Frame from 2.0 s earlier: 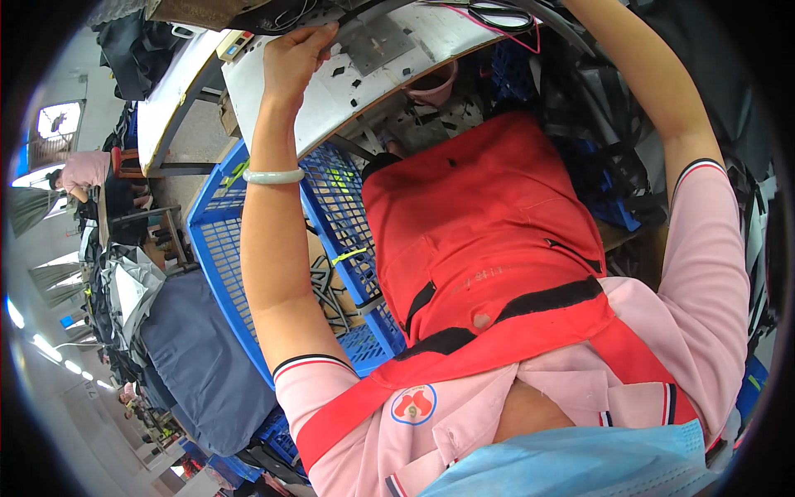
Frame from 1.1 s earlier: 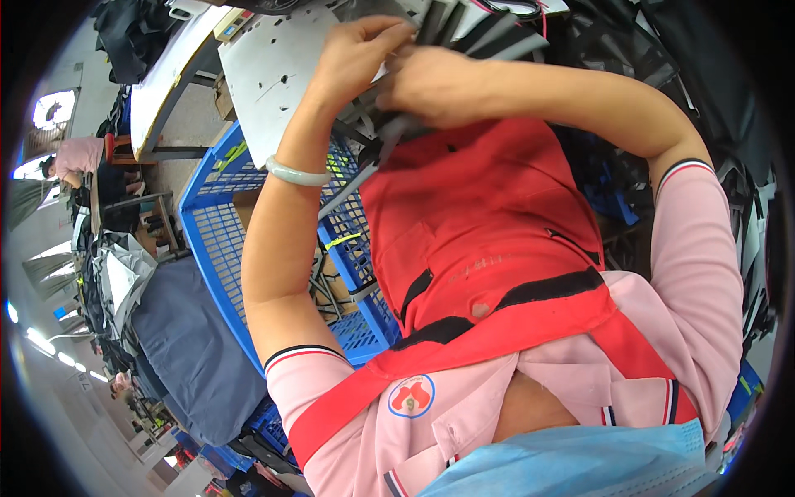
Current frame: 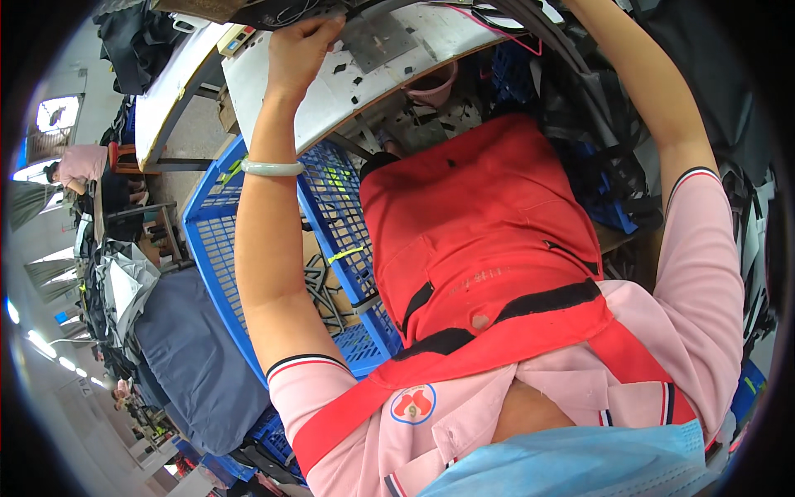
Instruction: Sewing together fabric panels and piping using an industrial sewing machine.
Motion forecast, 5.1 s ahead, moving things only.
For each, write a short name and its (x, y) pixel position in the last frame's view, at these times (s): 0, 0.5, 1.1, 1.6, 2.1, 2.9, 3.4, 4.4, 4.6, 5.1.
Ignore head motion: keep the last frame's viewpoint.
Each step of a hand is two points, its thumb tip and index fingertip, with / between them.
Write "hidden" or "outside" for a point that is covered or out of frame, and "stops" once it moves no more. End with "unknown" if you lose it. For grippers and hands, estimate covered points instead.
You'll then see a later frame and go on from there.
bundle of gray piping strips: (540, 25) (551, 67) (616, 277) hidden hidden hidden hidden hidden hidden hidden
long chain of gray and black piping: (354, 15) (320, 43) (268, 162) (281, 164) (282, 174) (425, 195) (447, 206) (386, 81) (378, 58) (360, 22)
left hand: (340, 22)/(339, 31) (311, 51)/(315, 59) (305, 88)/(297, 89) (316, 88)/(312, 95) (324, 89)/(325, 99) (473, 157)/(470, 155) (447, 211)/(445, 214) (379, 94)/(372, 89) (374, 65)/(367, 63) (358, 29)/(355, 32)
right hand: outside (484, 41)/(480, 33) (625, 288)/(624, 272) (504, 182)/(504, 178) (495, 169)/(497, 165) (448, 188)/(430, 177) (487, 159)/(483, 175) (434, 70)/(422, 53) (437, 45)/(419, 31) (413, 18)/(412, 6)

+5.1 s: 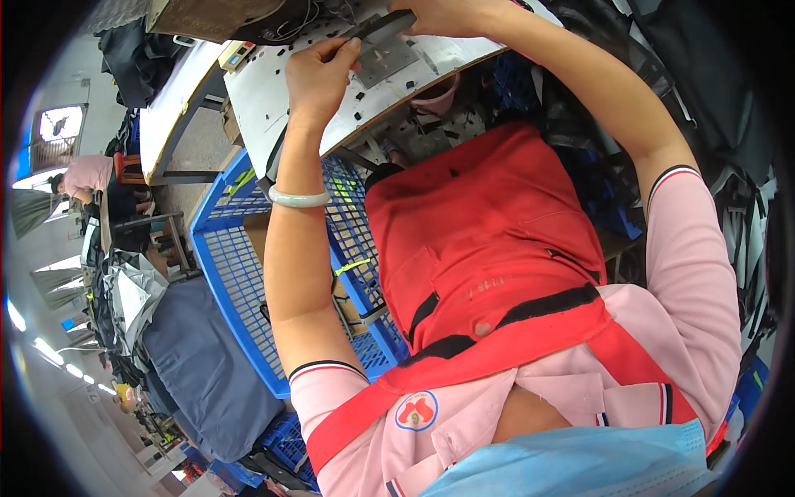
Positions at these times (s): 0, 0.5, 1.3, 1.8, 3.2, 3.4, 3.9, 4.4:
long chain of gray and black piping: (360, 35) (350, 32) (365, 149) (378, 53) (353, 140) (376, 88) (363, 32) (376, 15)
bundle of gray piping strips: hidden hidden (491, 41) (451, 18) (489, 48) (463, 39) (515, 21) outside
left hand: (359, 42)/(356, 44) (347, 30)/(349, 30) (393, 99)/(397, 104) (369, 59)/(371, 59) (371, 93)/(377, 112) (362, 90)/(370, 99) (356, 41)/(355, 44) (374, 35)/(367, 32)
right hand: (413, 29)/(412, 16) (397, 18)/(386, 2) (426, 92)/(415, 73) (425, 61)/(420, 25) (428, 100)/(405, 67) (444, 76)/(421, 32) (430, 27)/outside (444, 6)/outside

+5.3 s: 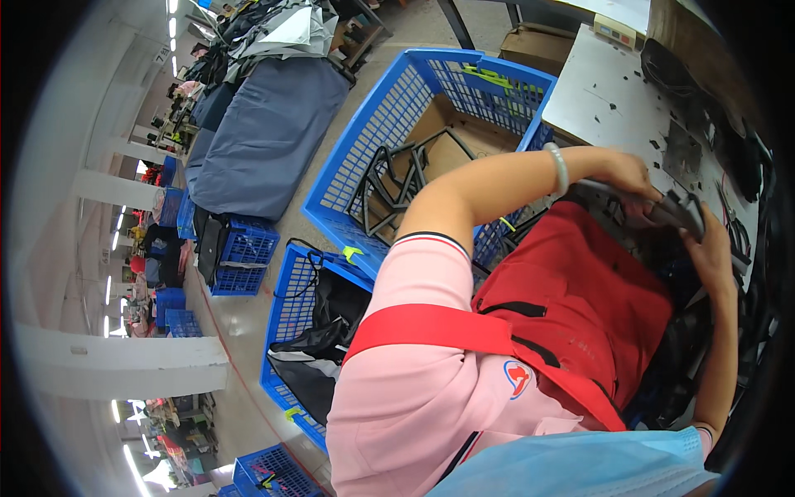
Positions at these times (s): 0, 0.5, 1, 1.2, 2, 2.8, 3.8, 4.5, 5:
long chain of gray and black piping: (609, 190) (682, 208) (695, 159) (695, 150) (637, 160) (659, 185) (693, 142) (693, 134) (598, 218)
bundle of gray piping strips: (689, 217) (724, 228) (743, 247) (740, 252) (728, 214) (731, 245) (745, 252) (744, 263) (695, 248)
left hand: (651, 202)/(645, 205) (675, 194)/(672, 189) (689, 158)/(684, 151) (692, 151)/(687, 146) (689, 153)/(686, 143) (675, 182)/(665, 191) (689, 140)/(680, 137) (689, 127)/(682, 128) (711, 196)/(703, 196)
right hand: (685, 233)/(694, 200) (707, 238)/(721, 197) (720, 215)/(728, 187) (717, 198)/(729, 180) (717, 223)/(729, 198) (718, 230)/(723, 205) (730, 194)/(734, 182) (734, 191)/(738, 179) (649, 226)/(653, 214)

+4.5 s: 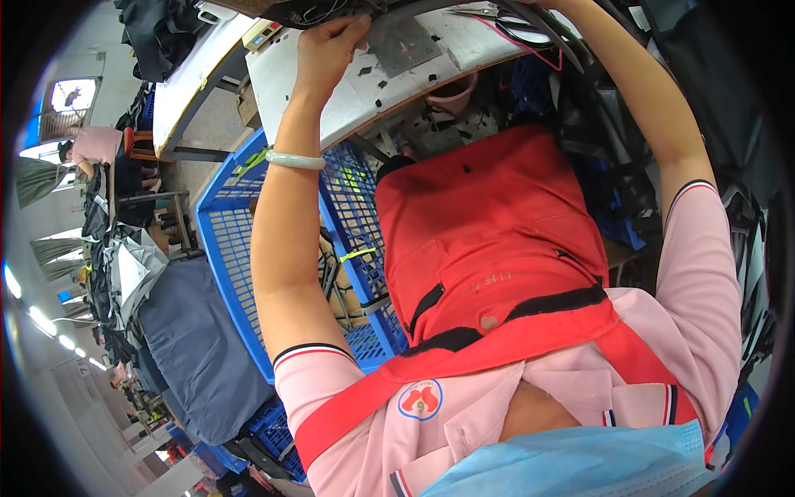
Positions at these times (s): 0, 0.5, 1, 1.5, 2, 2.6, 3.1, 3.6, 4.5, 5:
long chain of gray and black piping: (373, 19) (385, 193) (406, 78) (393, 20) (368, 19) (292, 140) (295, 169) (426, 214) (444, 202) (374, 253)
bundle of gray piping strips: (547, 25) (489, 87) (540, 52) (551, 25) (573, 46) (626, 307) hidden hidden hidden hidden
left hand: (362, 20)/(363, 27) (441, 36)/(440, 44) (400, 82)/(401, 86) (385, 28)/(384, 31) (357, 19)/(364, 24) (325, 75)/(321, 75) (335, 74)/(331, 81) (522, 161)/(523, 154) (441, 196)/(443, 199) (469, 212)/(466, 206)
right hand: outside (431, 133)/(422, 122) (489, 56)/(481, 25) (472, 10)/outside (472, 3)/outside (621, 299)/(621, 283) (570, 208)/(569, 203) (470, 205)/(456, 174) (501, 156)/(487, 144) (485, 213)/(453, 193)

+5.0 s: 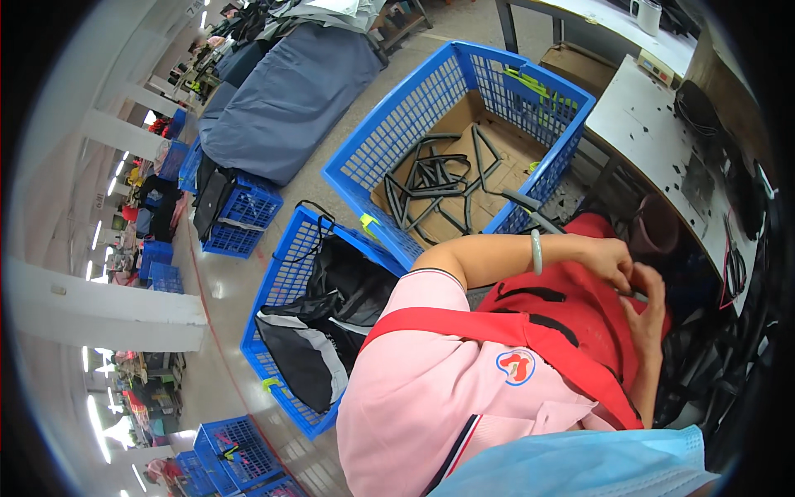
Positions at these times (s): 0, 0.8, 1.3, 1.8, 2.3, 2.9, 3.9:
long chain of gray and black piping: (553, 226) (670, 265) (692, 210) (707, 182) (713, 180) (712, 170) (678, 204)
left hand: (620, 290)/(618, 286) (672, 261)/(667, 265) (694, 210)/(693, 201) (708, 184)/(703, 180) (711, 179)/(706, 175) (711, 169)/(707, 170) (689, 203)/(679, 212)
right hand: (624, 303)/(635, 271) (685, 282)/(691, 269) (703, 240)/(710, 226) (717, 217)/(723, 208) (719, 210)/(725, 204) (721, 201)/(724, 185) (708, 246)/(717, 233)

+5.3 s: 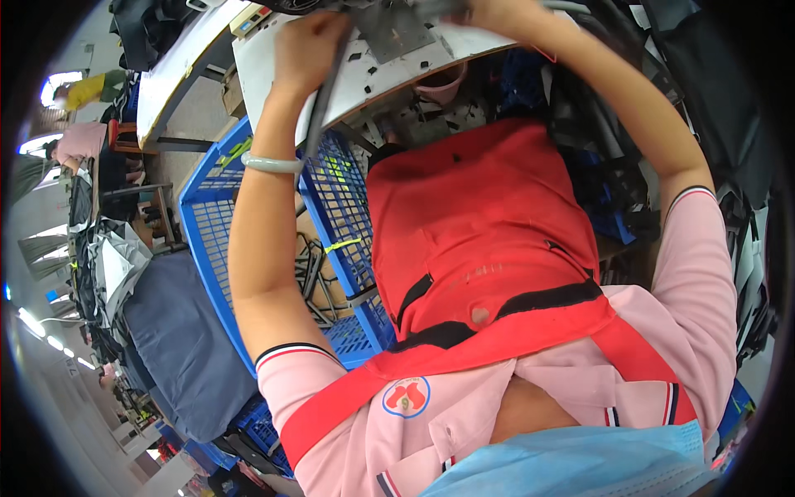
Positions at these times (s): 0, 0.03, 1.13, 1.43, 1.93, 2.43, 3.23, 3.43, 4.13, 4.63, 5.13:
long chain of gray and black piping: (325, 89) (345, 93) (371, 14) (369, 6) outside (355, 128) (377, 50) (379, 19) (368, 4) (363, 115) (373, 122)
bundle of gray piping strips: (509, 10) (502, 28) outside outside (521, 2) (466, 78) (482, 12) (507, 7) (531, 10) (471, 75) (491, 44)
left hand: (347, 14)/(344, 14) (363, 19)/(359, 20) (362, 22)/(361, 27) (357, 15)/(360, 20) (356, 10)/(360, 13) (397, 43)/(386, 42) (375, 53)/(368, 50) (374, 27)/(368, 27) (363, 8)/(364, 9) (382, 35)/(379, 38) (383, 103)/(389, 118)
right hand: (442, 23)/outside (435, 52)/(434, 28) (447, 12)/outside (441, 7)/outside outside (440, 106)/(428, 88) (457, 40)/outside (455, 13)/outside outside (438, 97)/(416, 70) (469, 70)/(454, 28)

